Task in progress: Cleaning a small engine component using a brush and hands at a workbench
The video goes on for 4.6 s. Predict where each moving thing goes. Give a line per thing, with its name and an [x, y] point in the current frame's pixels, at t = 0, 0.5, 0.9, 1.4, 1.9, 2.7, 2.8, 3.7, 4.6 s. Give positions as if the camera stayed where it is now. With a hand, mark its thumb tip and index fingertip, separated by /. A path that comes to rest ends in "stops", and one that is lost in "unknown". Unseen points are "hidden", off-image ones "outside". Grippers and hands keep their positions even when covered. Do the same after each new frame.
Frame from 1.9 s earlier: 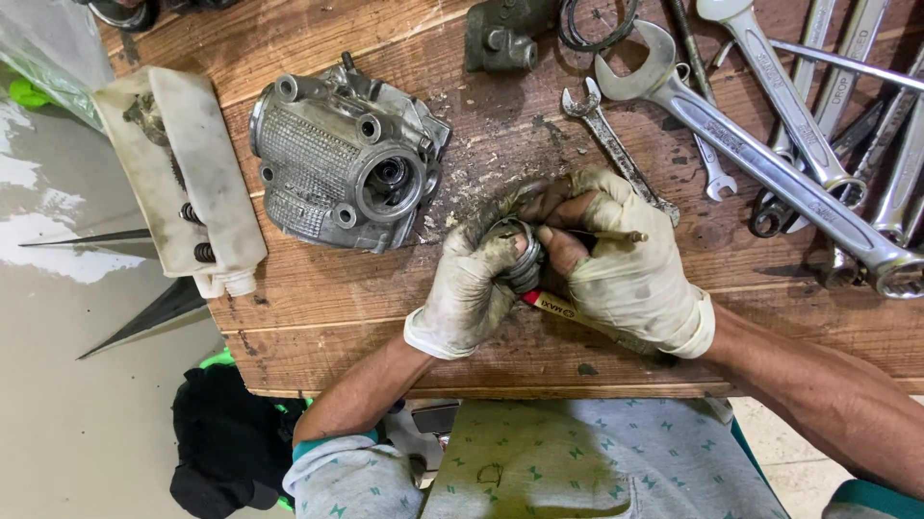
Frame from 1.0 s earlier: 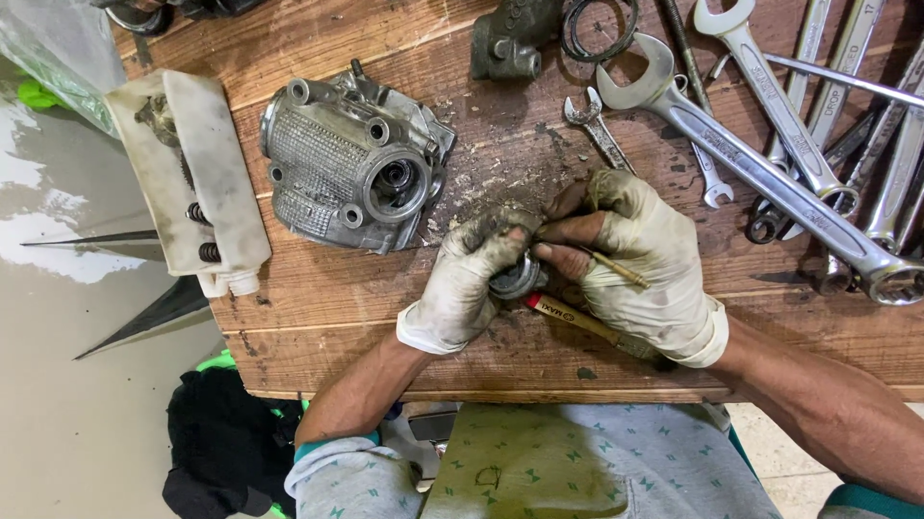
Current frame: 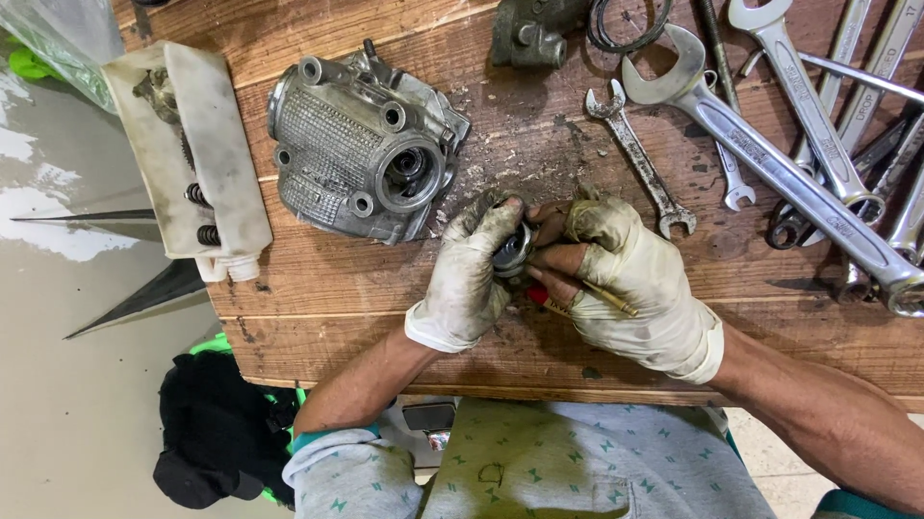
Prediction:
small grooved metal piston: [511, 249] [522, 263] [513, 258] [511, 252] [512, 260] [511, 254] [510, 252] [516, 253] [532, 258]
thin brass-handled pick: [588, 284] [594, 255] [642, 241] [616, 266] [627, 248] [577, 302] [580, 303] [589, 294] [621, 278]
left hand: [515, 206]/[520, 211] [526, 211]/[522, 216] [511, 207]/[528, 214] [505, 207]/[535, 216] [506, 207]/[537, 229] [503, 205]/[537, 223] [503, 205]/[536, 222] [532, 247]/[537, 224] [511, 242]/[547, 219]
right hand: [533, 270]/[535, 261] [553, 238]/[560, 235] [586, 229]/[582, 214] [557, 266]/[574, 251] [572, 235]/[584, 232] [553, 289]/[554, 258] [554, 284]/[548, 258] [550, 271]/[556, 251] [570, 243]/[573, 228]

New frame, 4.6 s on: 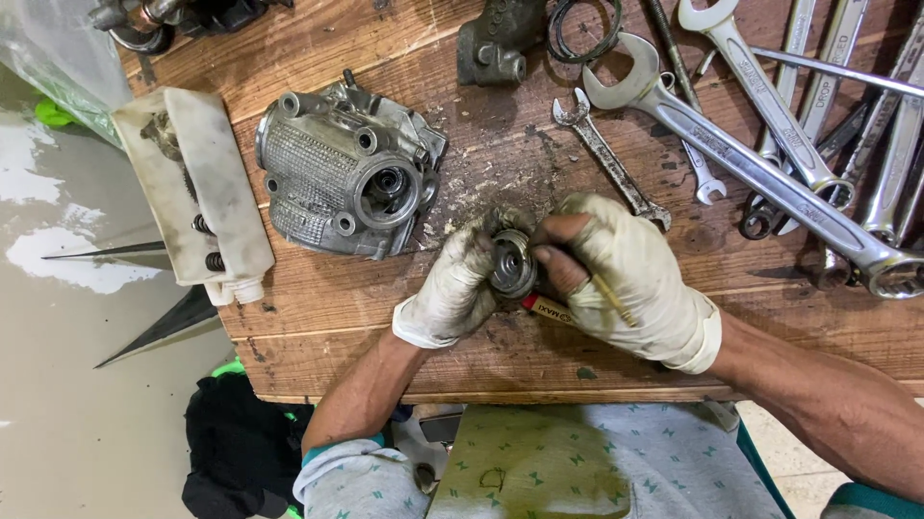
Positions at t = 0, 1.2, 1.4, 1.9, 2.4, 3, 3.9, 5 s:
small grooved metal piston: [513, 264] [506, 262] [505, 254] [503, 246] [501, 246] [503, 251] [505, 263] [509, 259]
thin brass-handled pick: [593, 278] [606, 260] [599, 241] [617, 242] [590, 236] stops
left hand: [490, 250]/[526, 225] [485, 251]/[516, 223] [496, 248]/[516, 214] [498, 249]/[527, 202] [501, 244]/[527, 207] [505, 246]/[526, 215] [510, 230]/[517, 224] [510, 220]/[516, 215]
right hand: [542, 247]/[544, 233] [556, 231]/[565, 217] [566, 220]/[558, 197] [561, 237]/[557, 212] [541, 241]/[558, 232] stops

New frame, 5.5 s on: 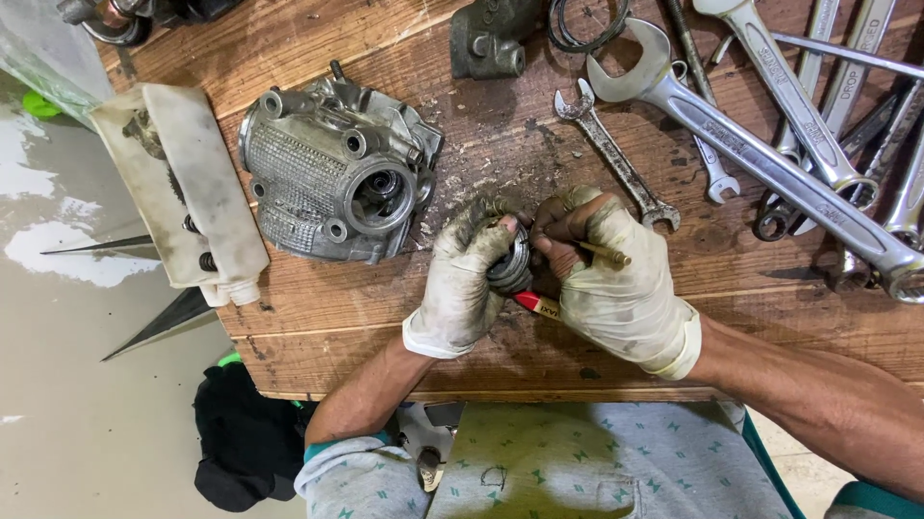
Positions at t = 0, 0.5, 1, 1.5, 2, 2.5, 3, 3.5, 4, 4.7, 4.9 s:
thin brass-handled pick: [582, 244] [583, 251] [578, 270] [572, 291] [577, 274] [569, 291] [576, 273] [572, 280] [567, 288] stops
left hand: [510, 222]/[509, 213] [514, 221]/[509, 218] [509, 211]/[509, 215] [505, 208]/[507, 212] [506, 204]/[508, 206] [505, 206]/[507, 208] [506, 206]/[508, 208] [505, 203]/[509, 207] [505, 201]/[517, 207] [500, 200]/[514, 204] [495, 202]/[510, 205]
right hand: [545, 242]/[556, 238] [537, 239]/[548, 244] [528, 237]/[530, 245] [525, 247]/[526, 253] [525, 256]/[528, 259] [521, 264]/[524, 269] [526, 248]/[531, 256] [526, 260]/[528, 267] [523, 274]/[516, 251] [515, 269]/[525, 268] [518, 266]/[525, 265]

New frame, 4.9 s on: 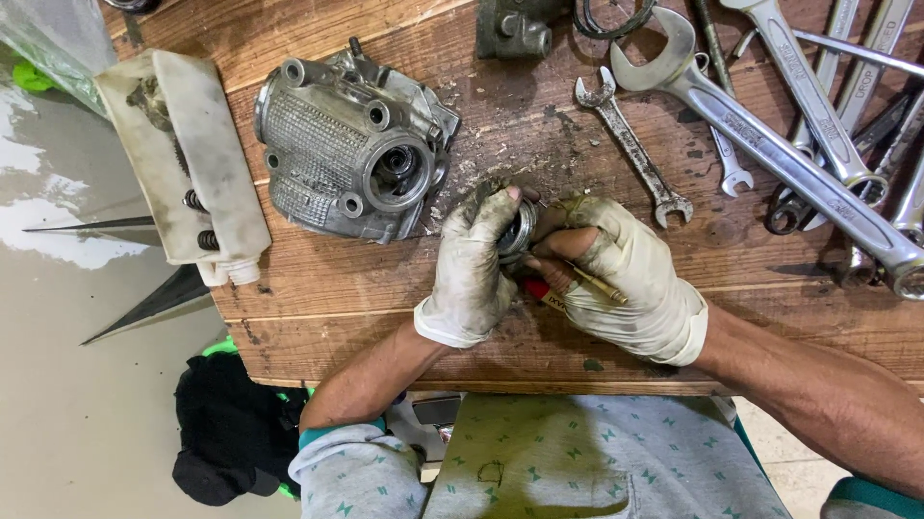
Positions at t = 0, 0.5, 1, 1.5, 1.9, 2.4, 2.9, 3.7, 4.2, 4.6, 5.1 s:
thin brass-handled pick: [577, 271] [590, 242] [601, 225] [610, 234] [607, 235] [609, 228] [606, 246] [601, 244] [608, 222] [619, 228] [610, 234]
left hand: [512, 187]/[525, 192] [523, 195]/[525, 197] [529, 208]/[533, 195] [523, 229]/[525, 201] [533, 239]/[527, 190] [541, 242]/[536, 185] [549, 240]/[543, 179] [541, 239]/[540, 180] [544, 244]/[540, 183] [534, 251]/[532, 182] [539, 254]/[534, 184]
right hand: [536, 250]/[544, 248] [545, 229]/[555, 232] [577, 222]/[574, 213] [566, 224]/[578, 218] [562, 228]/[581, 203] [563, 221]/[577, 217] [569, 227]/[572, 218] [559, 229]/[569, 220] [566, 214]/[574, 209] [573, 225]/[585, 216] [558, 216]/[574, 210]

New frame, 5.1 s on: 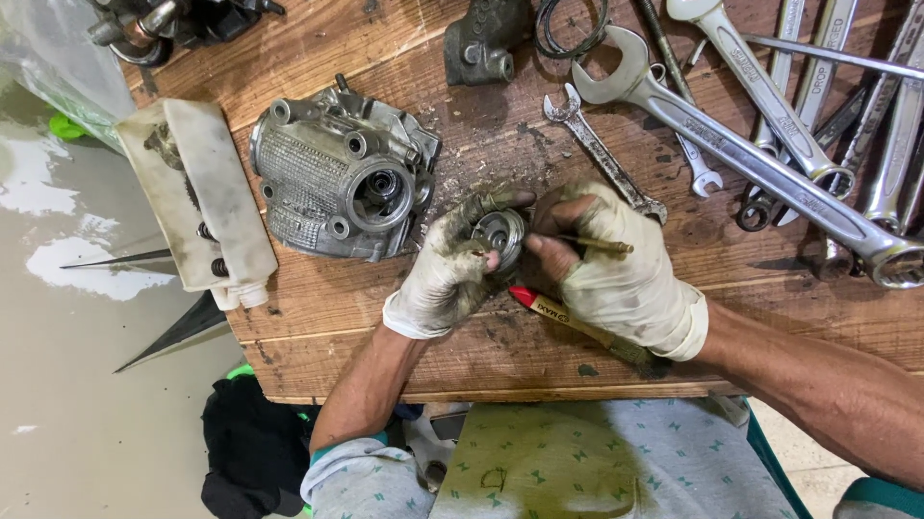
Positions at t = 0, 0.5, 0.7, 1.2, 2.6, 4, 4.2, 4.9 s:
small grooved metal piston: [498, 242] [502, 261] [499, 272] [489, 264] [487, 268] [501, 269] stops
thin brass-handled pick: [579, 241] [589, 247] [576, 254] [571, 263] [568, 245] [580, 241] [578, 254] [571, 265]
left hand: [520, 263]/[514, 198] [491, 243]/[515, 219] [506, 246]/[514, 229] [494, 224]/[500, 226] [502, 230]/[500, 227] [513, 225]/[514, 227] [513, 225]/[511, 231] [510, 223]/[505, 229]
right hand: [529, 227]/[543, 220] [537, 240]/[556, 227] [528, 246]/[543, 235] [522, 263]/[539, 251] [516, 253]/[524, 236] [528, 244]/[532, 240] [526, 252]/[530, 246] [514, 267]/[518, 254]

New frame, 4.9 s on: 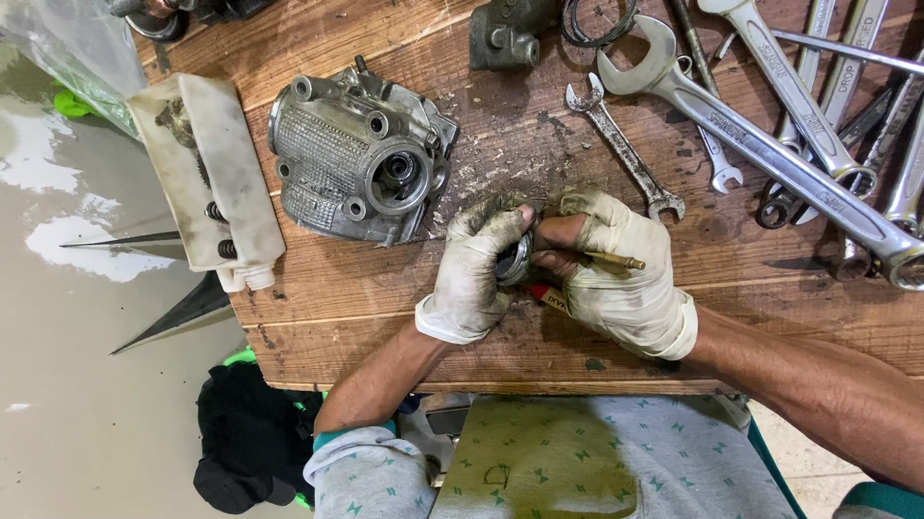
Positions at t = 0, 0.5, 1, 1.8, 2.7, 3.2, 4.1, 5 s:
small grooved metal piston: [514, 258] [514, 258] [514, 255] [514, 255] [513, 249] [511, 246] [514, 245] [537, 265]
thin brass-handled pick: [591, 254] [589, 257] [586, 261] [587, 249] [586, 246] [564, 276] [590, 238] [621, 209]
left hand: [528, 211]/[523, 216] [537, 208]/[533, 208] [527, 202]/[525, 211] [524, 196]/[520, 202] [518, 195]/[516, 202] [518, 188]/[519, 196] [516, 187]/[514, 195] [555, 227]/[552, 214]
right hand: [531, 255]/[537, 241] [531, 263]/[534, 243] [529, 266]/[531, 246] [529, 265]/[531, 250] [529, 243]/[538, 230] [515, 262]/[519, 250] [531, 230]/[540, 224] [559, 201]/[567, 201]

